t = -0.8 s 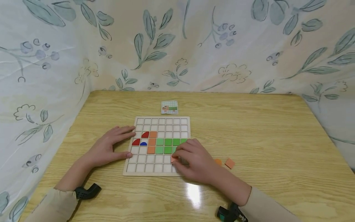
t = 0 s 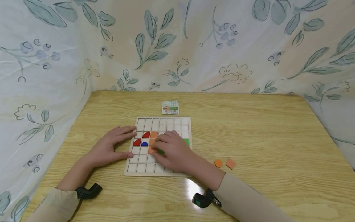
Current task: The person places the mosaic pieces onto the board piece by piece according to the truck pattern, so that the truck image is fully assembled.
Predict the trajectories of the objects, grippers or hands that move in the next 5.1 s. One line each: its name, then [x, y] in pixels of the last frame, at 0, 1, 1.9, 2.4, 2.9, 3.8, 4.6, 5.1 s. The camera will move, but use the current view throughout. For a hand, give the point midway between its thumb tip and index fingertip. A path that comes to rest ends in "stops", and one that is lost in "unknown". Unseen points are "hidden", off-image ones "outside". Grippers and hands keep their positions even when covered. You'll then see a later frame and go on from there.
orange square tile: [154, 150] [143, 150] stops
right hand: [153, 152] [142, 152] [147, 152] [157, 154] [171, 154] [204, 156] [229, 162] [229, 163]

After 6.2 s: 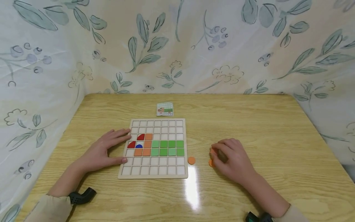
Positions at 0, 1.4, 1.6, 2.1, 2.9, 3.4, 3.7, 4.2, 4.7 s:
orange square tile: [213, 152] [180, 141] [173, 140] [156, 142] [135, 149] [128, 153] stops
right hand: [213, 151] [179, 142] [172, 141] [156, 145] [134, 150] [126, 153] stops

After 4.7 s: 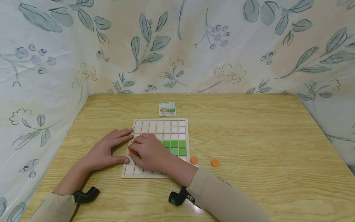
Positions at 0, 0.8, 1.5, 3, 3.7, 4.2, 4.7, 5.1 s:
orange round tile: [194, 160] [194, 160] [194, 160] [193, 159] [193, 159] [185, 159] [175, 160] [173, 160]
right hand: [130, 152] [132, 152] [145, 153] [192, 159] [192, 159] [184, 160] [174, 162] [172, 162]

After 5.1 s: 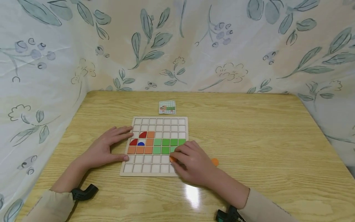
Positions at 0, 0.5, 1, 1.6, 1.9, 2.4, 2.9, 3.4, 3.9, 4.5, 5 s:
orange round tile: [215, 162] [215, 162] [215, 162] [214, 161] [214, 161] [213, 161] [214, 161] [213, 160] [202, 156] [185, 148] [168, 148]
right hand: [172, 161] [172, 160] [178, 160] [193, 157] [204, 155] [214, 161] [213, 163] [212, 161] [200, 157] [184, 149] [167, 149]

